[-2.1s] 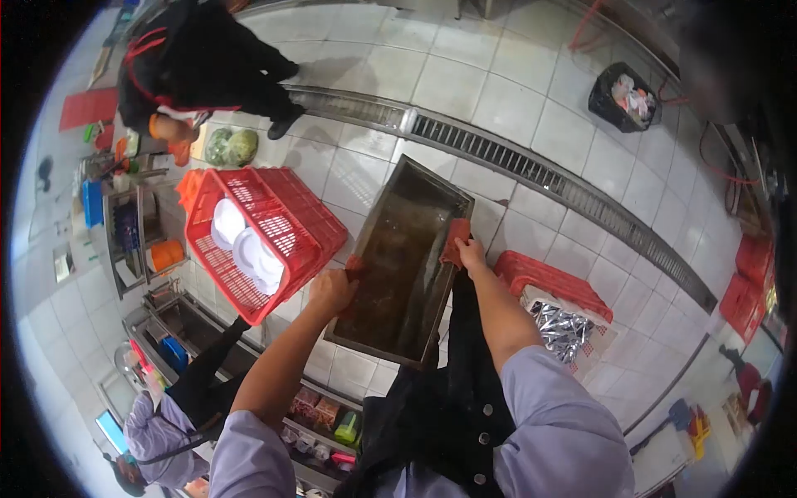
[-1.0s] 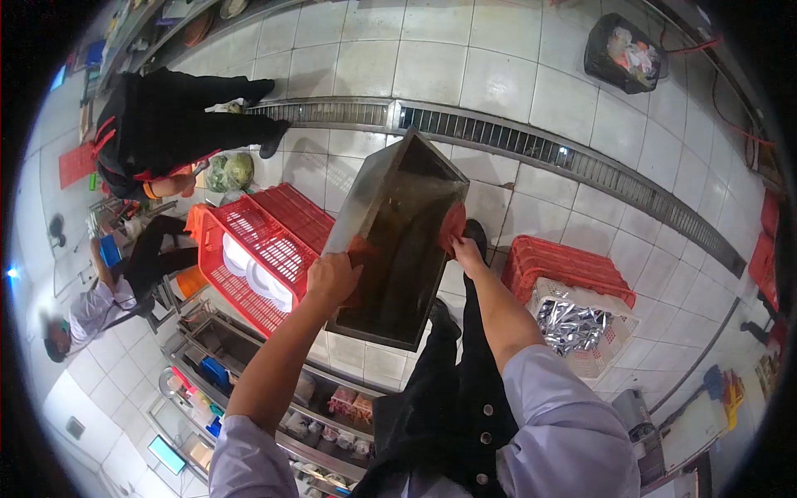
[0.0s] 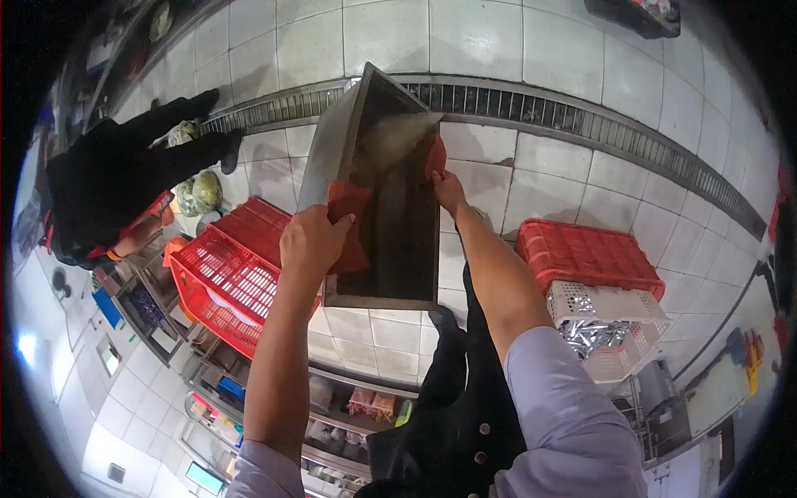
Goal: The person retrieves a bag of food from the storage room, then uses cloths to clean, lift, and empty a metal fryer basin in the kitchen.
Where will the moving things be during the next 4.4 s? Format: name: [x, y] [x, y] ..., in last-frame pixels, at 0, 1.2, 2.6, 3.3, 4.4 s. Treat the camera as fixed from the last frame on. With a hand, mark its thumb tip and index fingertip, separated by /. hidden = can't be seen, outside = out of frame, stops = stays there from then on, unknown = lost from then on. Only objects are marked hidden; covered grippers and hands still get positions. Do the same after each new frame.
rectangular metal fryer basin: [376, 197] [323, 177] [332, 246] [159, 107] [134, 74]
reddish-brown cloth: [349, 222] [354, 216] [263, 350] [154, 215] [126, 128]
reddish-brown cloth: [433, 158] [390, 157] [494, 59] outside [143, 19]
left hand: [349, 218]/[325, 221] [356, 217]/[329, 223] [265, 372]/[269, 340] [126, 214]/[178, 216] [115, 120]/[137, 129]
right hand: [431, 170]/[430, 173] [390, 169]/[385, 173] [495, 114]/[499, 87] [184, 8]/outside [146, 22]/[152, 10]

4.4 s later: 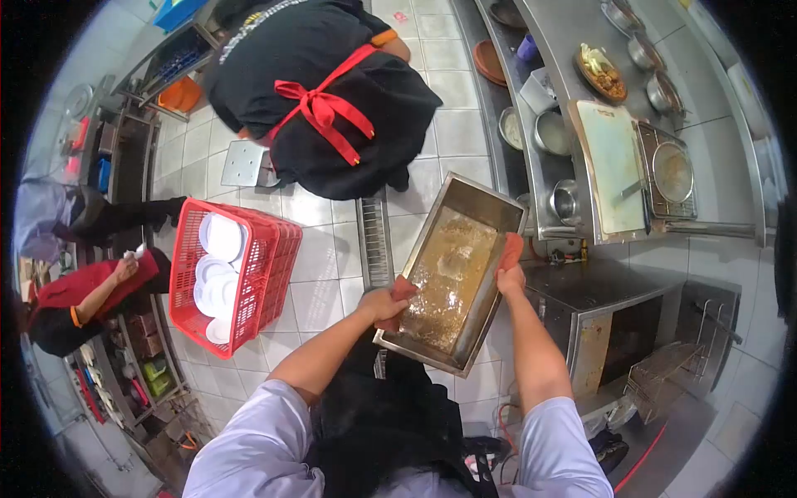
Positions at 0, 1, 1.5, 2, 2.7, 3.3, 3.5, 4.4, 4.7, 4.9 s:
rectangular metal fryer basin: [451, 274] [461, 135] [463, 85] [469, 107] [473, 146] stops
reddish-brown cloth: [398, 299] [414, 151] [419, 96] [428, 121] [428, 150] hidden hidden hidden hidden hidden
reddish-brown cloth: [511, 251] [512, 110] [506, 74] [512, 93] [521, 133] stops
left hand: [411, 304]/[393, 300] [427, 147]/[400, 155] [434, 91]/[407, 105] [440, 118]/[413, 128] [439, 151]/[413, 158] [438, 158]/[434, 157] [429, 179]/[422, 183] [412, 191]/[403, 197] [425, 171]/[417, 177] [439, 163]/[432, 166]
right hand: [500, 270]/[511, 266] [509, 125]/[521, 128] [502, 85]/[515, 87] [509, 105]/[521, 106] [516, 146]/[525, 148] [512, 148]/[523, 151] [512, 151]/[525, 152] [512, 148]/[523, 148] stops

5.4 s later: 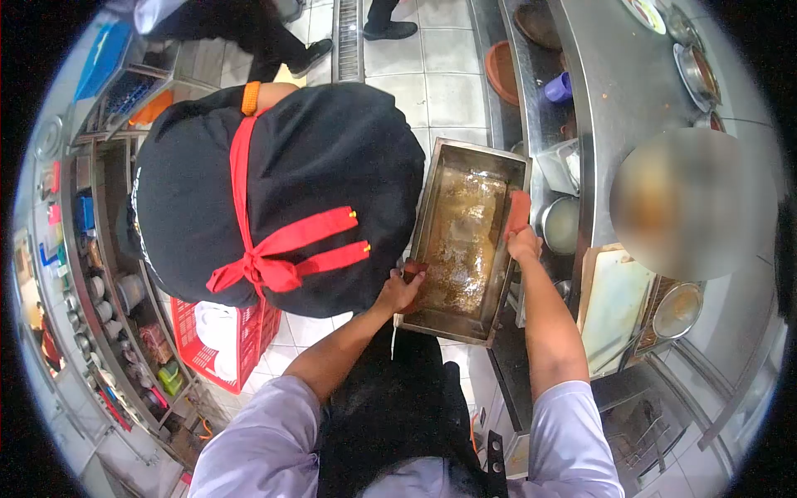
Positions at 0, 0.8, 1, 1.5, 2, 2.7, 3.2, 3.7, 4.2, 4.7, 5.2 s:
rectangular metal fryer basin: [463, 242] [463, 240] [461, 239] [454, 222] [442, 165] [349, 35] outside outside hidden hidden hidden
reddish-brown cloth: [412, 276] [412, 270] [411, 277] [400, 265] [389, 213] [325, 85] outside outside hidden hidden hidden
reddish-brown cloth: [517, 213] [516, 212] [516, 208] [512, 184] [485, 112] outside outside hidden hidden hidden hidden
left hand: [421, 275]/[405, 274] [423, 272]/[406, 286] [428, 282]/[411, 283] [416, 257]/[395, 275] [399, 203]/[386, 228] [314, 66]/[330, 103] outside outside unknown
right hand: [510, 234]/[521, 230] [507, 231]/[520, 229] [507, 228]/[518, 221] [503, 204]/[512, 197] [485, 135]/[500, 127] outside outside unknown

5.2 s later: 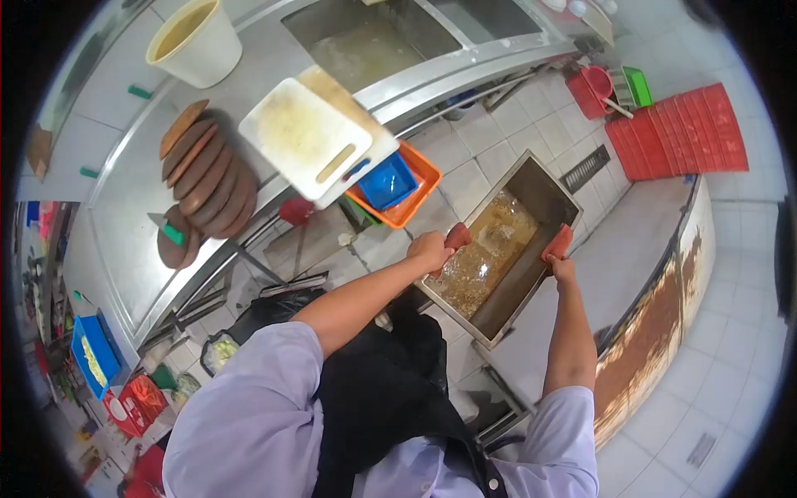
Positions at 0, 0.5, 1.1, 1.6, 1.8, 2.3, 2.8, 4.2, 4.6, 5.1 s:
rectangular metal fryer basin: [501, 247] [510, 167] [499, 158] [489, 157] stops
reddish-brown cloth: [456, 239] [480, 187] [466, 159] [449, 153] [471, 175] [433, 310] [419, 470] [184, 343] [107, 311] [124, 317]
reddish-brown cloth: [558, 244] [540, 164] [527, 173] [530, 166] [544, 156] [450, 231] [374, 395] [182, 337] [104, 307] [124, 317]
left hand: [453, 254]/[441, 252] [488, 183]/[480, 185] [472, 152]/[467, 151] [461, 140]/[456, 146] [476, 166]/[474, 170] [438, 326]/[451, 315] outside [406, 437]/[408, 434] [388, 442]/[392, 438] [325, 478]/[328, 476]
right hand: [548, 255]/[548, 255] [539, 170]/[542, 168] [521, 170]/[521, 172] [541, 162]/[540, 161] [549, 148]/[542, 144] [479, 223]/[455, 227] [386, 448]/[377, 453] [170, 382]/[163, 374] [121, 353]/[111, 351] [242, 400]/[244, 392]

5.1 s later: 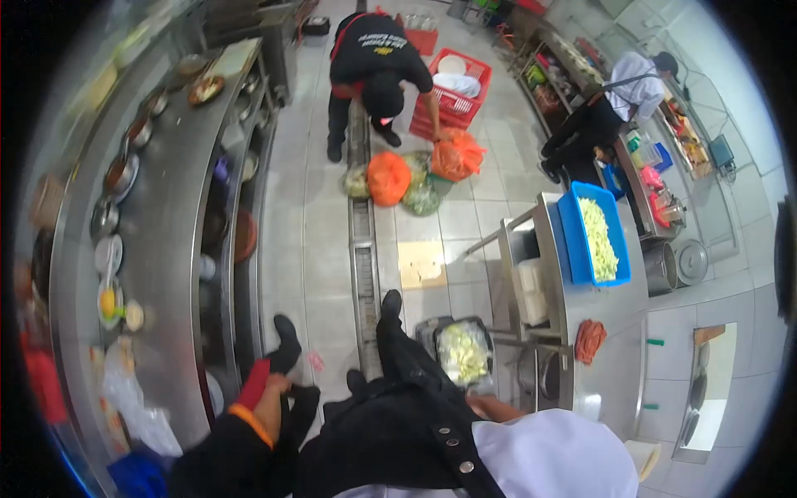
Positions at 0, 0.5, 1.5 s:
left hand: [289, 388]/[285, 385] [285, 348]/[282, 353] [401, 190]/[393, 194]
right hand: [454, 403]/[454, 400] [486, 231]/[481, 232] [466, 271]/[461, 274]

